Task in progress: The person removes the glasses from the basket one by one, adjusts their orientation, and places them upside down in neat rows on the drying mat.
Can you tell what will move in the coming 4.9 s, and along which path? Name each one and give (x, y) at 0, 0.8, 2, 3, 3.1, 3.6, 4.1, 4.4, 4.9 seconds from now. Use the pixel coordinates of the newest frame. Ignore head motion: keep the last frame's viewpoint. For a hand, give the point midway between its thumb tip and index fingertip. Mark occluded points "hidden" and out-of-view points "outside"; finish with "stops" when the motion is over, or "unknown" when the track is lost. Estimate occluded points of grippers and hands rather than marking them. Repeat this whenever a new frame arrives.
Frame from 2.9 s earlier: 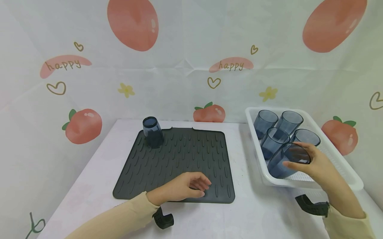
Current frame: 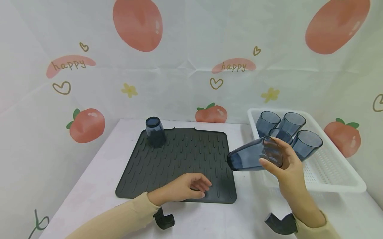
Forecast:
blue translucent drinking glass: (256, 155) (238, 166) (230, 168) (226, 168) (225, 168) (222, 165) (218, 164) (214, 162) (207, 156)
left hand: (206, 192) (206, 189) (216, 173) (212, 172) (211, 171) (206, 164) (202, 160) (198, 157) (191, 149)
right hand: (265, 150) (246, 162) (239, 164) (238, 162) (238, 163) (237, 164) (234, 169) (230, 180) (227, 187)

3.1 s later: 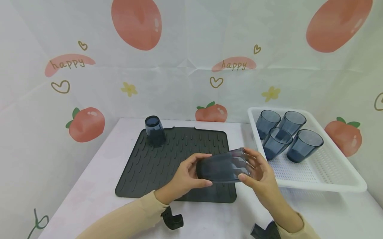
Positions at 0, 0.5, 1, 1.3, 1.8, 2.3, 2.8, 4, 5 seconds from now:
blue translucent drinking glass: (224, 167) (222, 165) (218, 164) (214, 161) (207, 155) (201, 146) (196, 139) (185, 126) (185, 130)
left hand: (211, 170) (206, 164) (201, 160) (197, 156) (191, 148) (188, 140) (184, 131) (179, 117) (182, 121)
right hand: (238, 162) (237, 164) (233, 169) (230, 179) (227, 187) (227, 189) stops

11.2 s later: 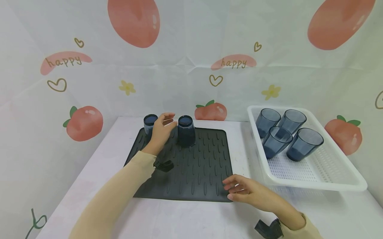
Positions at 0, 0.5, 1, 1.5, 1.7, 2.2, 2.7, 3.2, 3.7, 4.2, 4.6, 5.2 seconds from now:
left hand: (173, 119) (172, 129) (188, 150) (198, 166) (200, 170) (204, 181) (204, 186) stops

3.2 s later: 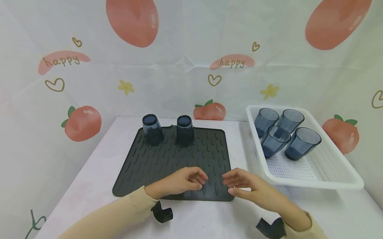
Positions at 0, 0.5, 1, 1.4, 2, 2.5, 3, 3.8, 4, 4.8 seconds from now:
right hand: (224, 185) (245, 161) (281, 124) (299, 114) (318, 110) (318, 116) (310, 126) (307, 134) (306, 135) (305, 136)

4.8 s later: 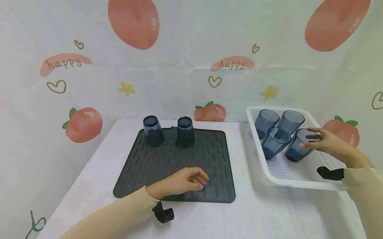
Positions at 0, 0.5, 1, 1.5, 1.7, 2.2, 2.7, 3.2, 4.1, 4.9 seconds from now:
blue translucent drinking glass: (302, 145) (302, 145) (302, 144) (303, 146) (305, 145) (306, 142) (311, 138) (314, 136) (321, 133) (319, 129)
right hand: (305, 137) (305, 138) (305, 138) (307, 138) (308, 138) (314, 133) (318, 128) (324, 123) (334, 120) (336, 118)

